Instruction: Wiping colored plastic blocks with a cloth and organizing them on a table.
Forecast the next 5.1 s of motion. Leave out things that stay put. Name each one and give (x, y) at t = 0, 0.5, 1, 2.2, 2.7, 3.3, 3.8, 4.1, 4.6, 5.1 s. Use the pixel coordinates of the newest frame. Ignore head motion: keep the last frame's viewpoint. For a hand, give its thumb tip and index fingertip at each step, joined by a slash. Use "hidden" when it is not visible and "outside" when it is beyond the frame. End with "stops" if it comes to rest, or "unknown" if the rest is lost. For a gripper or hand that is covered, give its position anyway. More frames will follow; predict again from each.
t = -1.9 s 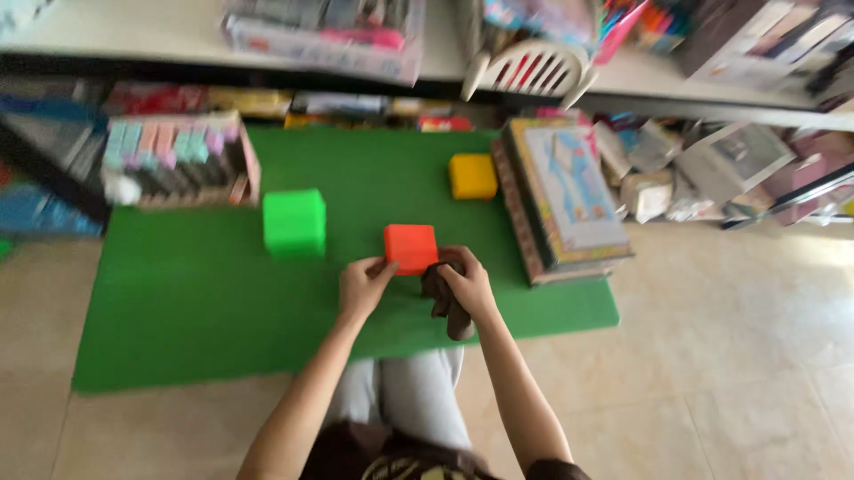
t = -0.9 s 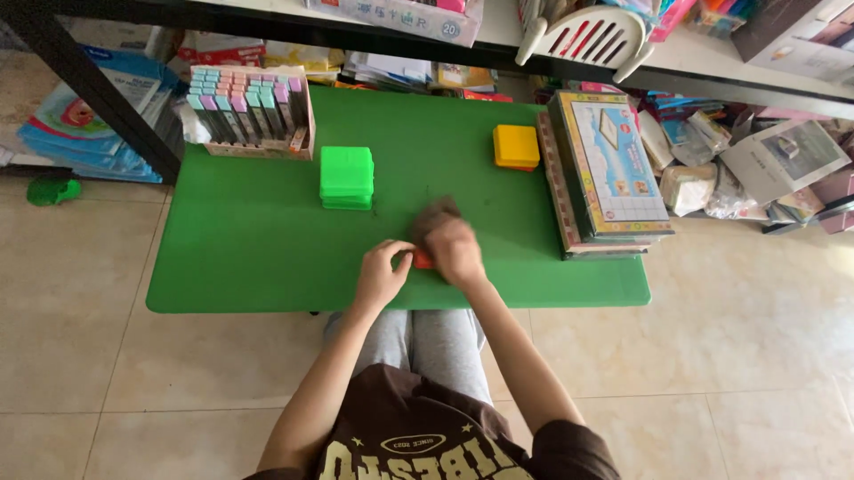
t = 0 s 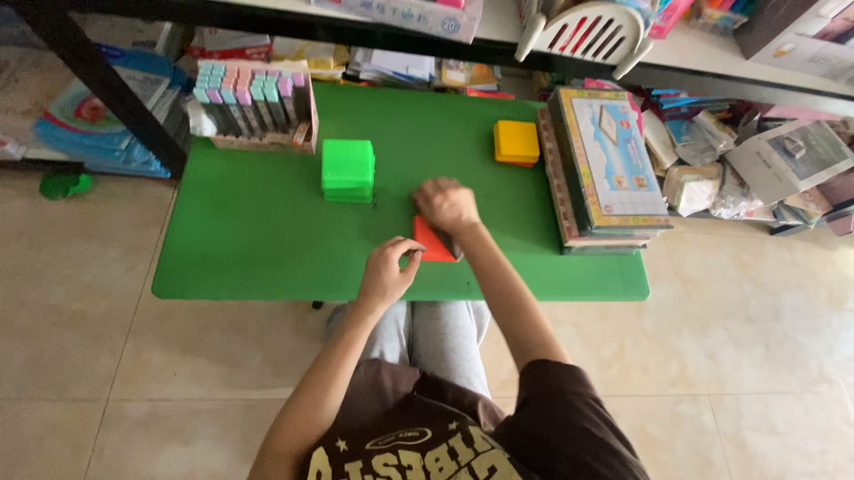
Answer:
orange-red square plastic block: (435, 239) (427, 244) (431, 240) (438, 237) (438, 259) (436, 249) (430, 234) (430, 233) (437, 229) (437, 229)
dark brown cloth: (438, 220) (435, 242) (433, 235) (439, 224) (436, 245) (433, 231) (452, 237) (452, 268) (452, 269) (409, 251)
left hand: (417, 252)/(421, 247) (434, 264)/(435, 254) (399, 245)/(402, 237) (439, 251)/(445, 249) (425, 278)/(437, 253) (429, 265)/(436, 236) (427, 267)/(436, 239) (422, 268)/(432, 238) (452, 258)/(449, 249) (364, 243)/(364, 235)
right hand: (421, 193)/(429, 192) (421, 212)/(428, 212) (416, 208)/(427, 204) (431, 202)/(435, 195) (420, 228)/(425, 220) (411, 217)/(423, 212) (451, 206)/(459, 203) (458, 241)/(468, 240) (468, 241)/(465, 232) (401, 250)/(405, 234)

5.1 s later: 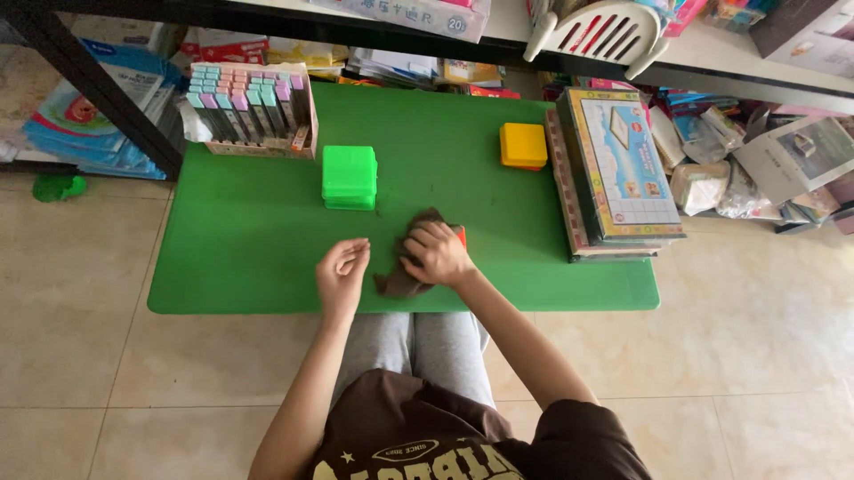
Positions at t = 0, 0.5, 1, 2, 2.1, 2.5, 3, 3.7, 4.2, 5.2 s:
orange-red square plastic block: (451, 243) (451, 243) (439, 234) (444, 258) (443, 256) (442, 251) (438, 257) (448, 253) (445, 232) (413, 237)
dark brown cloth: (412, 259) (401, 283) (437, 268) (442, 237) (446, 237) (437, 206) (427, 211) (479, 237) (502, 234) (399, 184)
left hand: (366, 250)/(366, 242) (399, 242)/(401, 237) (430, 239)/(444, 223) (459, 282)/(445, 254) (454, 277)/(440, 254) (433, 255)/(428, 231) (431, 239)/(422, 212) (461, 248)/(450, 228) (449, 231)/(425, 199) (403, 198)/(409, 180)
right hand: (404, 257)/(409, 240) (396, 285)/(402, 267) (437, 262)/(438, 246) (428, 232)/(435, 223) (432, 231)/(443, 220) (443, 209)/(445, 201) (417, 212)/(422, 208) (508, 211)/(505, 213) (541, 221)/(532, 210) (400, 198)/(392, 170)

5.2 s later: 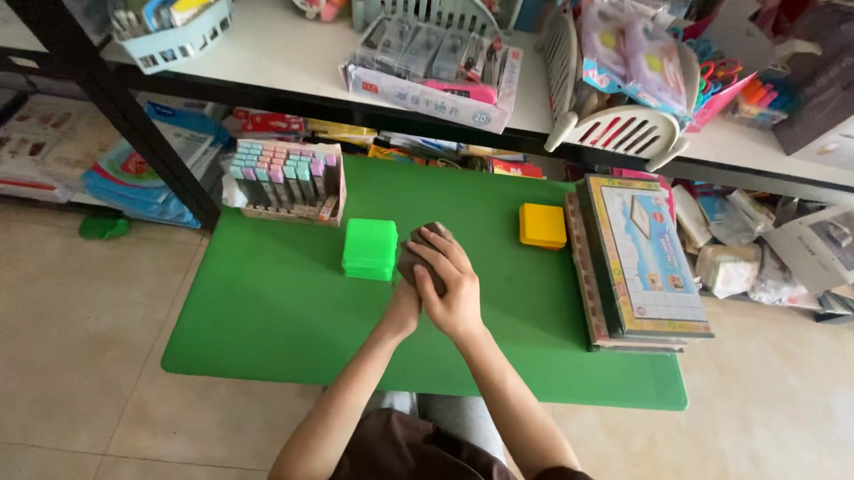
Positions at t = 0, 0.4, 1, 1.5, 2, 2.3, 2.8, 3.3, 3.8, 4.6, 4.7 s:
orange-red square plastic block: (429, 311) (410, 315) (393, 267) (404, 251) (399, 260) (391, 239) (383, 245) (386, 244) (389, 232) stops
dark brown cloth: (422, 256) (414, 270) (403, 243) (425, 244) (415, 260) (406, 287) (428, 250) (444, 275) (428, 283) (537, 271) (544, 269)
left hand: (425, 265)/(432, 246) (402, 285)/(411, 262) (383, 254)/(396, 238) (385, 248)/(397, 223) (395, 274)/(387, 235) (399, 265)/(376, 224) (396, 261)/(368, 219) (403, 276)/(380, 209) (394, 278)/(353, 233) (479, 263)/(463, 281) (502, 253)/(496, 269)
right hand: (422, 269)/(416, 243) (413, 258)/(407, 243) (404, 237)/(394, 225) (439, 213)/(422, 214) (415, 225)/(398, 234) (409, 243)/(389, 242) (445, 232)/(432, 227) (433, 248)/(439, 248) (398, 282)/(422, 258) (525, 240)/(546, 231) (539, 241)/(560, 234)

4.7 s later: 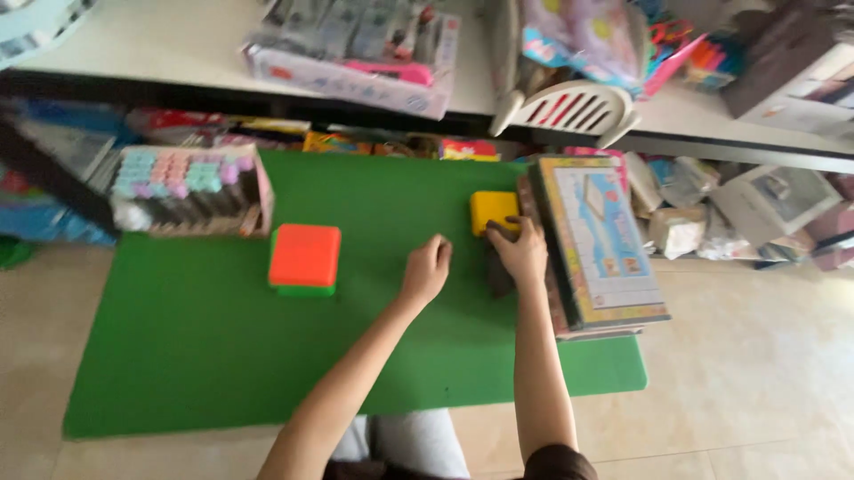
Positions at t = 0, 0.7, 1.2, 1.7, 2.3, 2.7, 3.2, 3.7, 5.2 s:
dark brown cloth: (498, 260) (472, 289) (441, 314) (442, 269) (403, 258) (410, 269) (419, 286) (410, 269) (420, 268)
yellow square plastic block: (494, 212) (441, 242) (413, 288) (424, 289) (419, 289) (419, 289) (419, 289) (420, 302) (422, 297)
left hand: (453, 246)/(448, 263) (424, 253)/(418, 252) (439, 321)/(422, 294) (407, 311)/(408, 304) (385, 306)/(390, 302) (381, 308)/(386, 305) (391, 306)/(397, 303) (424, 316)/(418, 303) (415, 306)/(416, 297)
right hand: (490, 231)/(513, 220) (468, 260)/(470, 248) (456, 286)/(451, 292) (451, 251)/(454, 246) (394, 248)/(403, 249) (412, 282)/(415, 263) (416, 308)/(405, 295) (400, 272)/(400, 260) (405, 266)/(407, 260)

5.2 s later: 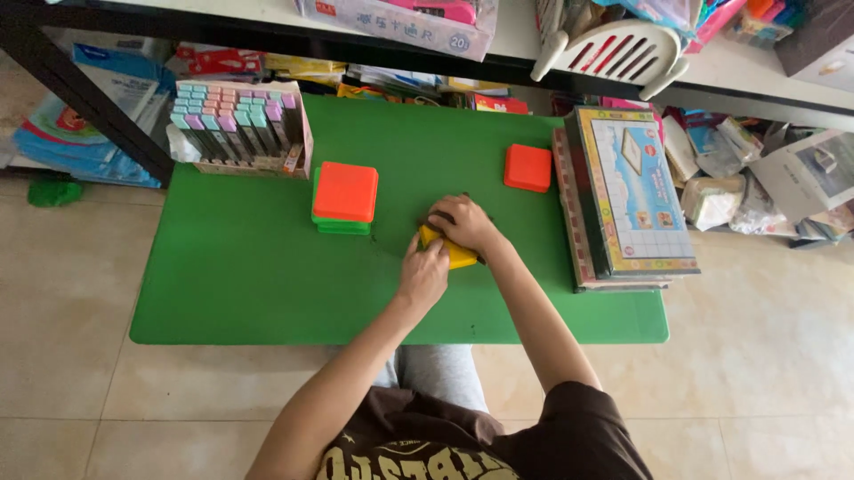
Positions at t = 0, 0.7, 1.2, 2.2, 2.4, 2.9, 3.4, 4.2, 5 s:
dark brown cloth: (446, 220) (468, 242) (461, 278) (482, 243) (480, 260) (480, 255) (459, 221) (488, 215) (496, 260)
yellow square plastic block: (447, 247) (443, 237) (442, 238) (450, 234) (448, 239) (450, 236) (436, 235) (473, 251) (485, 238)
left hand: (439, 257)/(440, 248) (443, 259)/(444, 244) (464, 261)/(458, 237) (439, 240)/(439, 223) (437, 243)/(435, 239) (441, 247)/(437, 238) (417, 210)/(418, 193) (486, 209)/(492, 204) (490, 236)/(486, 239)
right hand: (432, 217)/(433, 211) (467, 214)/(476, 212) (472, 248)/(469, 240) (488, 211)/(498, 206) (482, 235)/(487, 228) (480, 227)/(483, 220) (421, 216)/(424, 202) (508, 206)/(504, 200) (454, 278)/(456, 274)

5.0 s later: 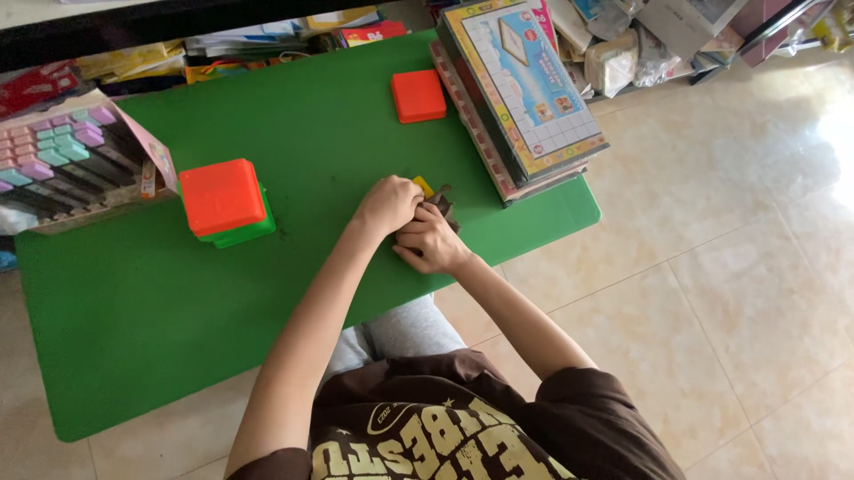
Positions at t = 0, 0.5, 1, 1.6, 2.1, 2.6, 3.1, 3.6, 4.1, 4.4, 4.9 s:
dark brown cloth: (435, 219) (471, 201) (454, 236) (425, 197) (409, 195) (406, 185) (422, 229) (377, 206) (429, 222) (425, 225) (452, 199)
yellow square plastic block: (418, 199) (426, 203) (425, 197) (410, 209) (408, 216) (402, 220) (393, 217) (388, 233) (385, 225) (383, 213) (391, 222)
left hand: (422, 195)/(420, 198) (414, 208)/(424, 195) (419, 205)/(416, 195) (392, 231)/(401, 215) (399, 196)/(383, 171) (414, 229)/(388, 205) (389, 233)/(389, 239) (390, 244)/(394, 243) (420, 243)/(406, 224) (432, 223)/(426, 208) (409, 250)/(403, 186)
right hand: (399, 252)/(401, 247) (477, 209)/(478, 205) (428, 243)/(440, 224) (429, 197)/(426, 177) (387, 181)/(393, 168) (402, 150)/(411, 158) (418, 201)/(436, 200) (352, 196)/(360, 188) (434, 193)/(437, 187) (444, 188)/(433, 196) (470, 168)/(460, 160)

